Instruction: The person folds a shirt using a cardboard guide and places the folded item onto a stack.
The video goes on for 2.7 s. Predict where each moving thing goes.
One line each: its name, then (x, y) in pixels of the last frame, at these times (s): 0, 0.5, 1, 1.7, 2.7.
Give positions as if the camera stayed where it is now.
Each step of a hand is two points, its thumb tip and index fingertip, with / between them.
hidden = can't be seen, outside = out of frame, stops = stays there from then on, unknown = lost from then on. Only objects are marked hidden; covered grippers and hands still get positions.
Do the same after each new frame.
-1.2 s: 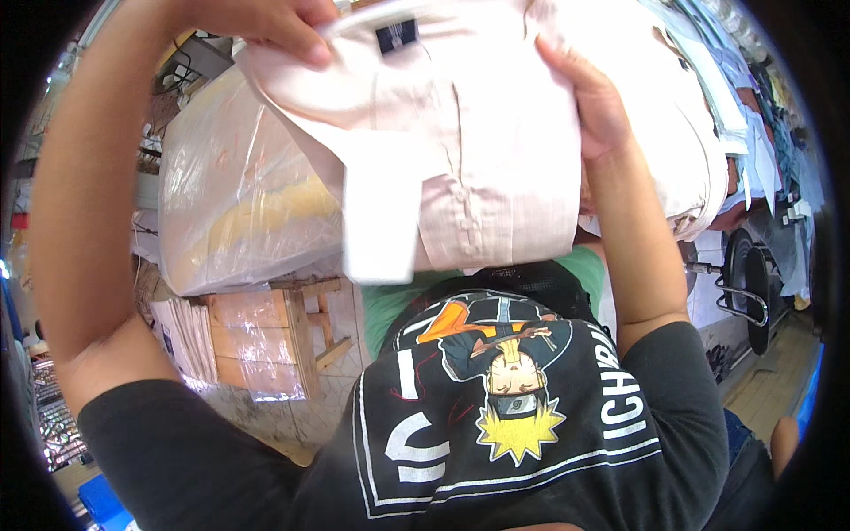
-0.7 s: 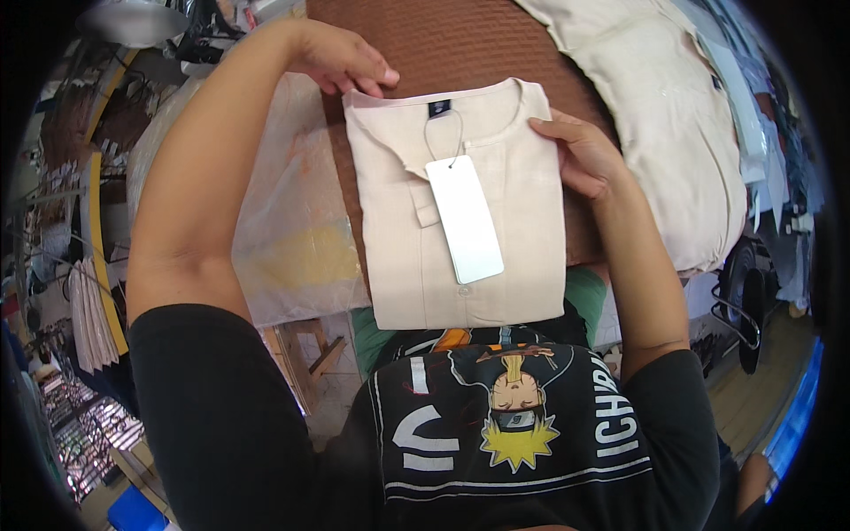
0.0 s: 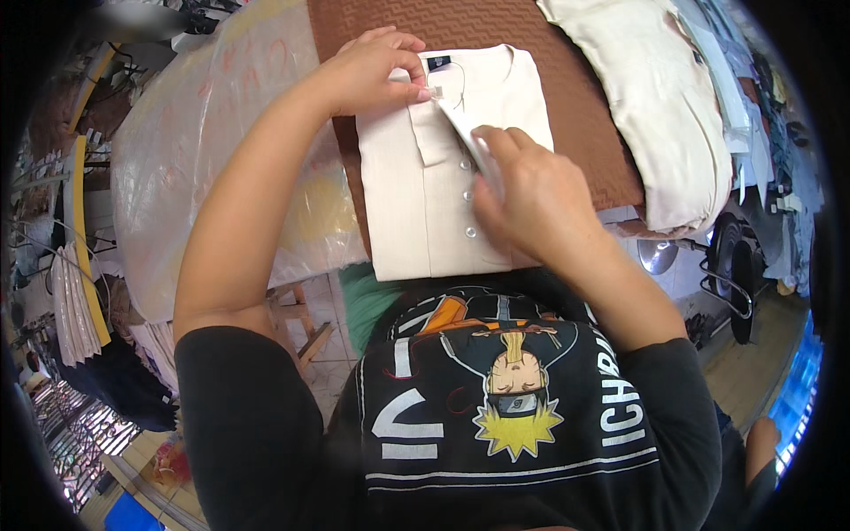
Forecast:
navy hang tag with white back: (473, 143) (475, 156) (463, 147) (451, 147) (430, 165)
left hand: (416, 96)/(408, 86) (425, 93)/(414, 87) (419, 95)/(414, 88) (423, 97)/(418, 87) (373, 67)/(368, 62)
right hand: (484, 178)/(495, 148) (508, 171)/(496, 149) (504, 168)/(495, 152) (457, 212)/(464, 168) (514, 55)/(524, 56)

